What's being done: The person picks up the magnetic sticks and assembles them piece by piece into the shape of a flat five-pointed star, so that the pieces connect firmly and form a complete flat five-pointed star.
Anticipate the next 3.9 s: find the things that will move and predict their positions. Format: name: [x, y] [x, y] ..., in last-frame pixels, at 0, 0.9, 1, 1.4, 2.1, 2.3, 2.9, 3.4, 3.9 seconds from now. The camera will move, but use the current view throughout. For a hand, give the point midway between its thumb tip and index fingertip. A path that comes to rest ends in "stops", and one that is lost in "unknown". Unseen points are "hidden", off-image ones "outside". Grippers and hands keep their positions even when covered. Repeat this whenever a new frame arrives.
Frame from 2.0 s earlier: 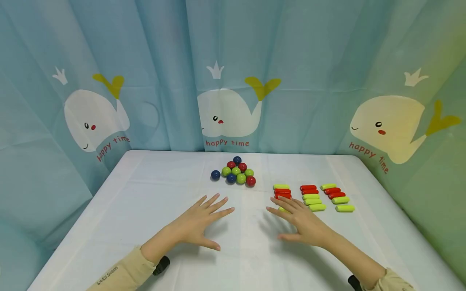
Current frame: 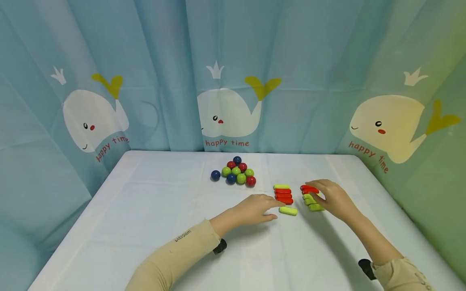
yellow-green magnetic stick: [288, 211] [290, 211] [290, 211] [291, 214] [290, 217] [289, 219] [278, 227] [263, 229] [238, 209]
left hand: [290, 213] [304, 212] [303, 212] [301, 214] [301, 218] [299, 221] [289, 229] [274, 231] [251, 210]
right hand: [317, 191] [327, 188] [326, 188] [324, 188] [321, 189] [319, 190] [306, 190] [289, 189] [269, 183]

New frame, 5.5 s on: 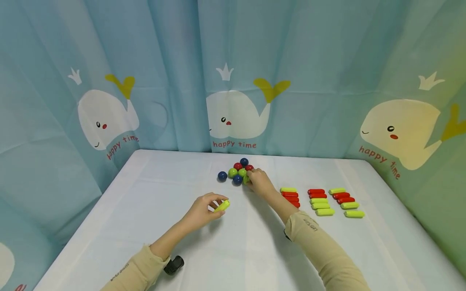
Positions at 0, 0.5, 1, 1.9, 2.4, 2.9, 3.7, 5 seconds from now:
yellow-green magnetic stick: [222, 206] [224, 207] [227, 202] [227, 200] [227, 208] [229, 214] [225, 217] [222, 219]
green magnetic ball: [247, 179] [248, 180] [247, 177] [237, 188] [232, 193] [224, 197] [221, 200] [223, 202]
right hand: [257, 182] [256, 182] [255, 179] [247, 187] [242, 191] [251, 192] [286, 183] [296, 188]

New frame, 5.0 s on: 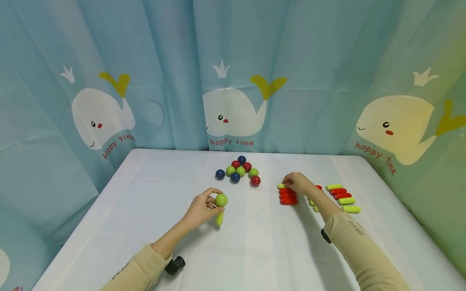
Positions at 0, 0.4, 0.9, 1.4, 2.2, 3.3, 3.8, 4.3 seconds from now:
yellow-green magnetic stick: [220, 217] [222, 216] [225, 213] [229, 212] [231, 211] [225, 211] [223, 210] [220, 212]
green magnetic ball: [221, 200] [222, 199] [225, 196] [229, 195] [231, 194] [222, 194] [220, 193] [218, 194]
yellow-green magnetic stick: [283, 186] [283, 185] [275, 179] [268, 179] [245, 185] [235, 186] [233, 185] [230, 186]
left hand: [232, 201] [235, 201] [236, 198] [240, 196] [242, 195] [235, 195] [233, 195] [230, 195]
right hand: [293, 185] [293, 185] [285, 179] [275, 179] [252, 185] [262, 169] [266, 165] [262, 164]

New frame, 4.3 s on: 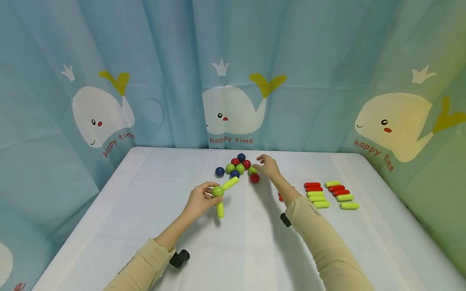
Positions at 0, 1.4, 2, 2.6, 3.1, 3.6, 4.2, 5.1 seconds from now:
yellow-green magnetic stick: [220, 209] [221, 210] [221, 207] [222, 203] [221, 206] [222, 217] [224, 222] [225, 223]
green magnetic ball: [218, 192] [220, 193] [219, 190] [219, 187] [218, 189] [218, 202] [217, 209] hidden
yellow-green magnetic stick: [230, 184] [232, 186] [231, 183] [230, 178] [229, 181] [228, 194] [223, 199] [224, 198]
green magnetic ball: [253, 171] [253, 170] [255, 164] [245, 165] [240, 171] [237, 185] [229, 189] [230, 189]
left hand: [230, 192] [231, 194] [231, 192] [231, 188] [230, 192] [229, 204] [227, 211] [235, 223]
right hand: [262, 161] [261, 169] [262, 162] [254, 160] [248, 170] [246, 185] [244, 189] [264, 174]

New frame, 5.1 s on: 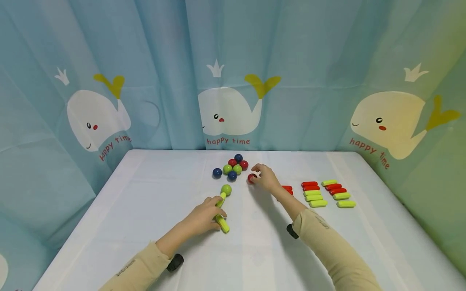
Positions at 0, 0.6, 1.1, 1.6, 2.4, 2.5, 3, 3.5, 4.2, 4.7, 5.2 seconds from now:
yellow-green magnetic stick: [222, 224] [222, 223] [225, 219] [224, 215] [223, 207] [223, 206] [223, 207] [222, 210] [218, 213] [219, 214] [223, 215]
yellow-green magnetic stick: [221, 199] [221, 199] [221, 197] [218, 196] [214, 192] stops
green magnetic ball: [226, 190] [226, 189] [224, 189] [222, 189] [216, 184] stops
red magnetic ball: [252, 179] [252, 178] [253, 178] [249, 181] [241, 198] [239, 200] [237, 207] [235, 213] [231, 218] stops
left hand: [232, 224] [232, 223] [234, 220] [233, 216] [231, 209] [231, 208] [230, 209] [227, 209] [221, 210] [231, 214] [240, 219]
right hand: [261, 174] [259, 178] [260, 180] [256, 182] [248, 199] [247, 201] [243, 209] [253, 208] [290, 197] [296, 199] [294, 203]

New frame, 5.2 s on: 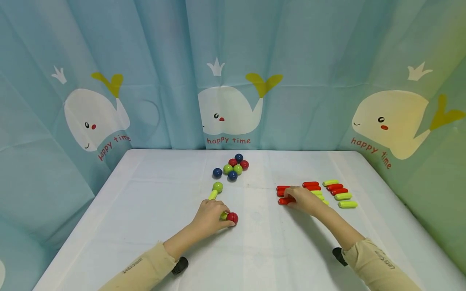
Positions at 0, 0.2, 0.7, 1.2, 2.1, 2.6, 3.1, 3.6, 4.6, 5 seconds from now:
yellow-green magnetic stick: [224, 216] [223, 216] [222, 217] [221, 218] [219, 220] [217, 220] [210, 221] [212, 220] [205, 214] [201, 212]
green magnetic ball: [218, 188] [218, 187] [219, 188] [220, 189] [221, 190] [220, 189] [221, 191] [222, 192] stops
red magnetic ball: [232, 218] [232, 218] [230, 220] [230, 221] [228, 224] [226, 224] [218, 228] [218, 231] [217, 227] [216, 227]
red magnetic stick: [286, 200] [284, 201] [269, 203] [254, 207] [238, 217] [236, 217] [230, 221] [232, 222] [228, 226] [228, 227]
left hand: [241, 220] [241, 220] [239, 221] [238, 223] [237, 225] [235, 225] [227, 228] [233, 223] [232, 229] [232, 230]
right hand: [296, 204] [294, 204] [279, 206] [264, 208] [249, 217] [246, 215] [245, 219] [251, 206] [257, 171] [255, 163]

